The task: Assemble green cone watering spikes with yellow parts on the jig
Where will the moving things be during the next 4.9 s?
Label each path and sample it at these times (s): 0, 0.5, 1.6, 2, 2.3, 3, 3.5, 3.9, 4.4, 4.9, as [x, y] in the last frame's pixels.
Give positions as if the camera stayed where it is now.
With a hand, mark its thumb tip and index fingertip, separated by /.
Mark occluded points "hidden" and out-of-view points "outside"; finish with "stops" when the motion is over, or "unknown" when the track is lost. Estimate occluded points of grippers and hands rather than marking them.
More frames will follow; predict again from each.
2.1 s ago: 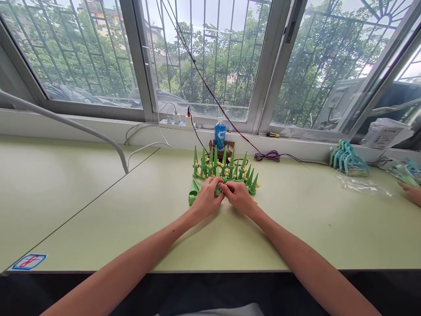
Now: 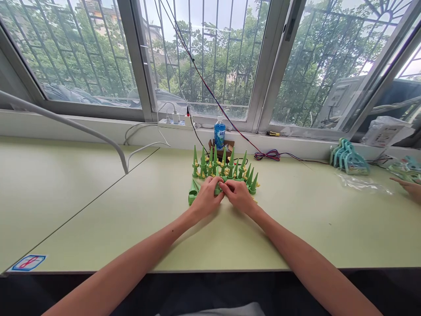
right hand: [220, 184]/[229, 195] [220, 185]/[227, 194] [222, 182]/[230, 195] [220, 184]/[228, 195] [220, 184]/[228, 195] [220, 184]/[229, 195] [220, 184]/[230, 195] [221, 184]/[230, 196] [221, 184]/[231, 195] [227, 177]/[232, 192]

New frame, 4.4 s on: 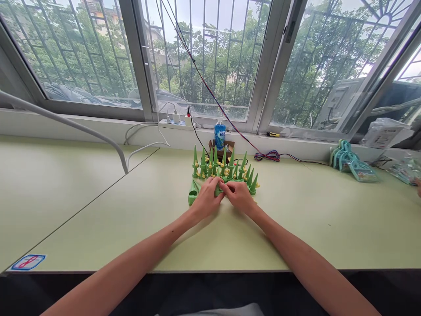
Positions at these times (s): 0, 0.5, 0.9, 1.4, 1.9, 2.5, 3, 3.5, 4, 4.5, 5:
green cone spike with yellow valve: [218, 189] [219, 189] [224, 192] [225, 193] [227, 192] [230, 188] [226, 185] [201, 171] [200, 174] [198, 174] [197, 172]
left hand: [224, 191]/[225, 187] [225, 192]/[226, 186] [230, 199]/[234, 186] [231, 201]/[234, 191] [232, 201]/[233, 194] [233, 197]/[229, 187] [222, 187]/[224, 191] [197, 173]/[199, 174] [194, 176]/[198, 178] [193, 172]/[195, 175] [200, 182]/[199, 183]
right hand: [221, 184]/[231, 196] [227, 178]/[232, 192] [231, 175]/[231, 185] [231, 176]/[230, 182] [231, 176]/[231, 183] [233, 175]/[232, 180] [231, 177]/[231, 180] [232, 176]/[231, 177] [232, 177]/[230, 180] [232, 177]/[230, 182] [230, 178]/[229, 186]

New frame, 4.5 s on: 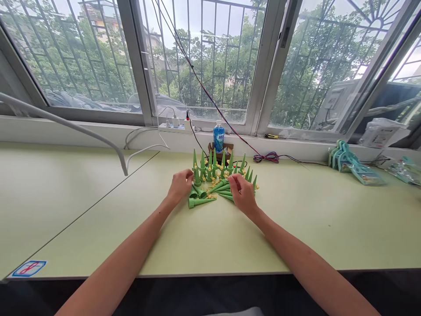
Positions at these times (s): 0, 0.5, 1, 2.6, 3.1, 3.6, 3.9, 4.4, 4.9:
green cone spike: [194, 193] [195, 192] [196, 191] [206, 180] [201, 177] [205, 175] [205, 176] [208, 177] [209, 178]
left hand: [193, 175]/[195, 177] [199, 185]/[199, 185] [195, 190]/[192, 187] [212, 182]/[210, 177] [208, 175]/[205, 168] [209, 178]/[207, 177] [209, 179]/[207, 179] [211, 181]/[209, 181] [213, 183]/[211, 184]
right hand: [231, 179]/[229, 184] [229, 180]/[228, 189] [227, 181]/[227, 190] [221, 176]/[209, 171] [216, 187]/[215, 187] [219, 187]/[213, 183] [222, 190]/[212, 182] [219, 192]/[214, 189] [219, 192]/[214, 191]

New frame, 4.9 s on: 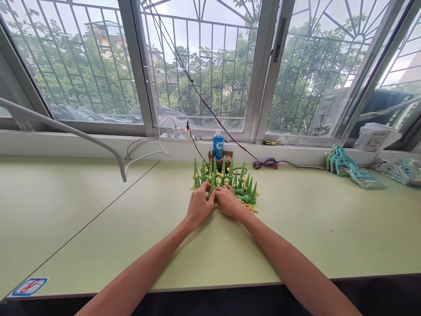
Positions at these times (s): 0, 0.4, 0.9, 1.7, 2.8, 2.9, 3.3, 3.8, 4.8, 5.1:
right hand: [220, 200]/[215, 199] [221, 201]/[215, 198] [221, 201]/[214, 199] [221, 201]/[214, 204] [218, 201]/[214, 204] [218, 201]/[213, 204] [217, 200]/[213, 203] [217, 200]/[213, 203] [216, 191]/[211, 193] [221, 189]/[218, 191]

